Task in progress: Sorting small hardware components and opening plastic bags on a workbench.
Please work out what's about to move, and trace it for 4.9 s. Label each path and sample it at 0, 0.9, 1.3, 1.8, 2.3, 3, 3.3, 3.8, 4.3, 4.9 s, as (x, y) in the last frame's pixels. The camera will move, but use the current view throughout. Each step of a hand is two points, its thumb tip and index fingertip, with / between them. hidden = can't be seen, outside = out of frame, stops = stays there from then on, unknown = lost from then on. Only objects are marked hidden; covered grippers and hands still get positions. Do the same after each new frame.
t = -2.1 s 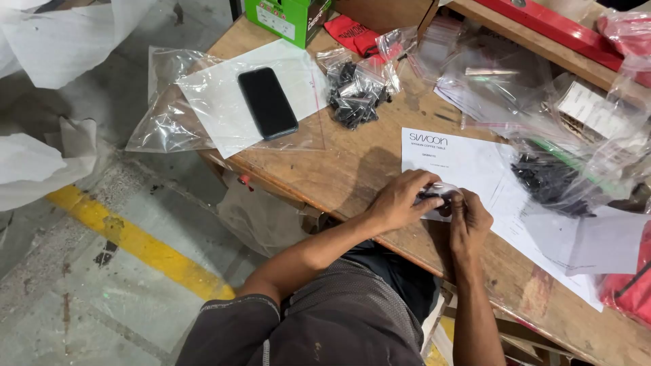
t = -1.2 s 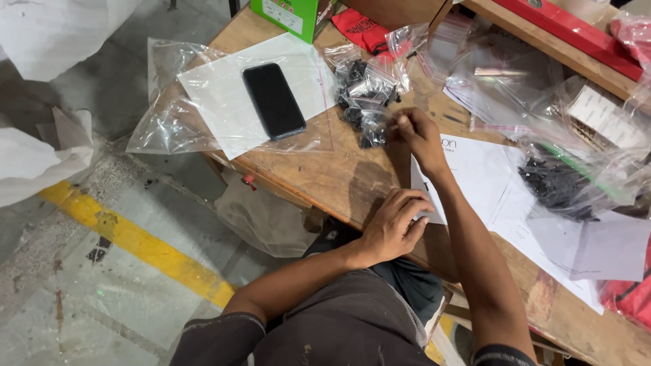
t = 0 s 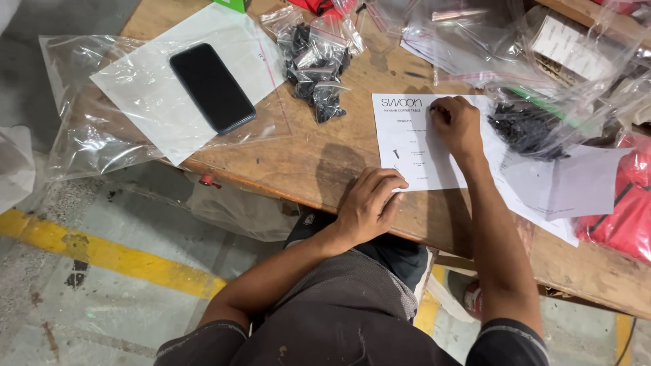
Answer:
green Deerfos cardboard box: (230, 5) (230, 5) (230, 5) (230, 5) (233, 8) (232, 23) (238, 10) outside (250, 8) (256, 5)
handful of loose black screws: hidden hidden hidden hidden hidden (228, 11) (240, 14) (240, 20) (247, 28) (251, 35)
single black screw: (433, 109) (441, 101) (462, 112) stops
left hand: (401, 195)/(402, 184) (401, 197)/(401, 185) (402, 194)/(401, 181) (348, 171)/(348, 166) (362, 200)/(360, 190) (202, 35)/outside outside (201, 0)/outside outside (221, 20)/outside
right hand: (436, 114)/(435, 105) (437, 99)/(436, 92) (451, 106)/(439, 82) (315, 29)/outside outside outside (276, 41)/outside (307, 40)/(291, 36) (304, 64)/(280, 62) (263, 61)/(253, 11)

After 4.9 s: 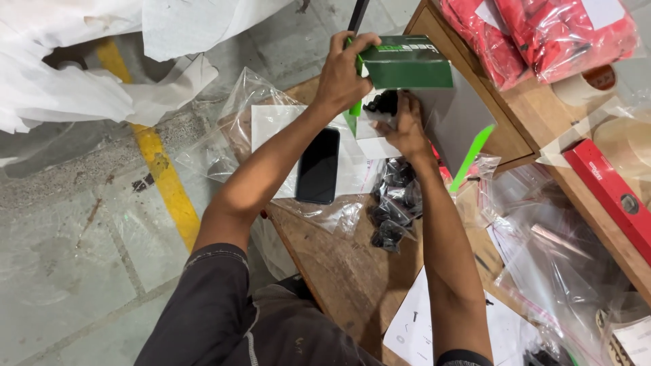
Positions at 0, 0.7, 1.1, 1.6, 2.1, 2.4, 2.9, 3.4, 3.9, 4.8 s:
green Deerfos cardboard box: (402, 89) (481, 135) (550, 224) (560, 275) (563, 279) (550, 251) (507, 204) (467, 200) (439, 191) (395, 91)
handful of loose black screws: (384, 103) hidden hidden hidden hidden hidden (470, 265) (496, 354) hidden hidden
left hand: (371, 80)/(379, 44) (429, 140)/(423, 101) (504, 236)/(490, 189) (510, 279)/(529, 275) (514, 282)/(527, 291) (507, 248)/(519, 241) (492, 214)/(471, 165) (404, 174)/(402, 132) (397, 180)/(403, 170) (356, 52)/(355, 54)
right hand: (376, 124)/(399, 89) (480, 191)/(493, 182) (498, 220)/(499, 198) (502, 222)/(527, 229) (508, 247)/(498, 205) (484, 231)/(500, 219) (488, 269)/(497, 256) (520, 362)/(524, 351) (471, 294)/(475, 284) (456, 286)/(464, 280)

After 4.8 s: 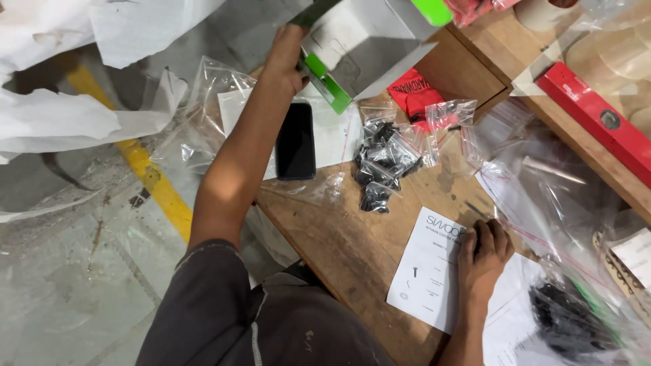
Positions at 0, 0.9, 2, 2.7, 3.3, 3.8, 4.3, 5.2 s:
green Deerfos cardboard box: (361, 49) (363, 35) (363, 35) (363, 35) hidden hidden hidden hidden
left hand: (308, 18)/(309, 22) (333, 72)/(315, 50) (443, 250)/(453, 250) (469, 229)/(476, 225) (465, 235)/(476, 228) (457, 230)/(463, 226) (455, 230)/(459, 226) (475, 231)/(481, 233)
right hand: (471, 232)/(479, 223) (466, 214)/(475, 202) (475, 223)/(478, 214) (536, 230)/(514, 214) (479, 241)/(495, 236) (478, 263)/(493, 254) (500, 256)/(502, 252) outside

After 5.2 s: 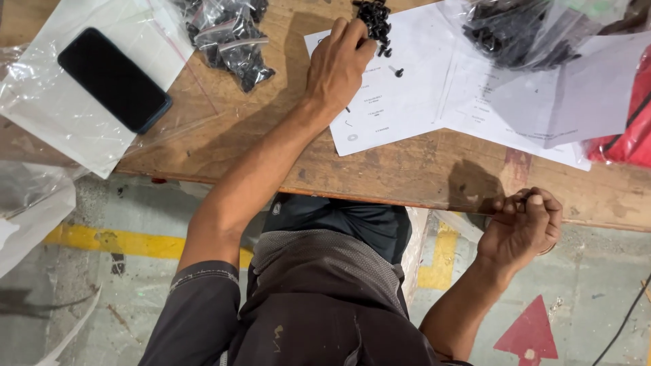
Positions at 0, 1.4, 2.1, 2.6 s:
few small dark hardware pieces: (521, 204) (325, 146) (447, 203) (525, 248)
left hand: (362, 50)/(368, 45) (296, 122)/(336, 113) (464, 190)/(495, 178) (465, 185)/(466, 171)
right hand: (536, 198)/(537, 198) (349, 107)/(346, 97) (477, 196)/(462, 181) (547, 249)/(542, 235)

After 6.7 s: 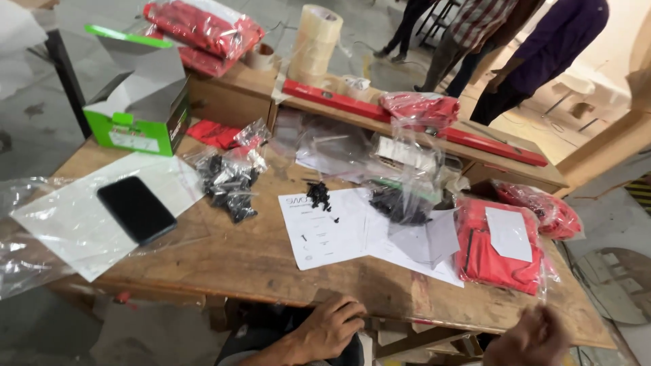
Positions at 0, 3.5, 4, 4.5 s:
left hand: (353, 334)/(358, 324) (373, 349)/(378, 342) (376, 351)/(381, 341) (382, 349)/(387, 338)
right hand: (526, 312)/(531, 308) (410, 314)/(405, 262) (407, 311)/(400, 250) (407, 324)/(396, 253)

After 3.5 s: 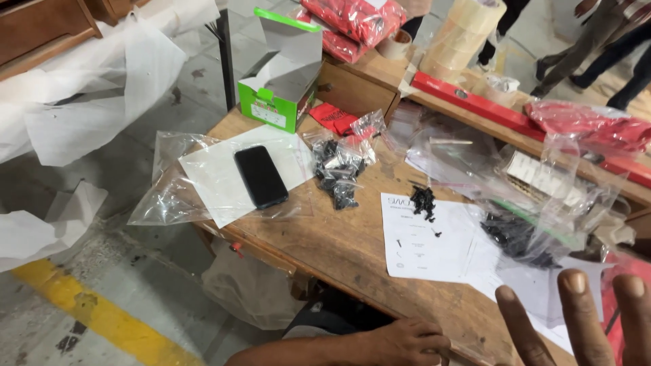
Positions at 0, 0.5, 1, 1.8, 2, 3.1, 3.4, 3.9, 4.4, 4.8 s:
single black screw: (437, 234) (437, 234) (437, 234) (437, 234) (437, 234) (437, 234) (437, 234) (437, 234) (427, 203) hidden
left hand: (429, 360)/(436, 355) (430, 362)/(438, 355) (435, 363)/(445, 355) outside/(453, 359) outside/(444, 363) (331, 270)/(335, 258) (394, 284)/(391, 251) (385, 262)/(383, 246) (399, 262)/(402, 256) (402, 246)/(408, 238)
right hand: (503, 348)/(513, 291) (497, 343)/(512, 276) (500, 358)/(512, 279) (498, 346)/(514, 287) (533, 335)/(557, 285) (437, 300)/(484, 303) (409, 312)/(453, 305) (459, 300)/(473, 288) (433, 258)/(432, 251) (420, 245)/(420, 234)

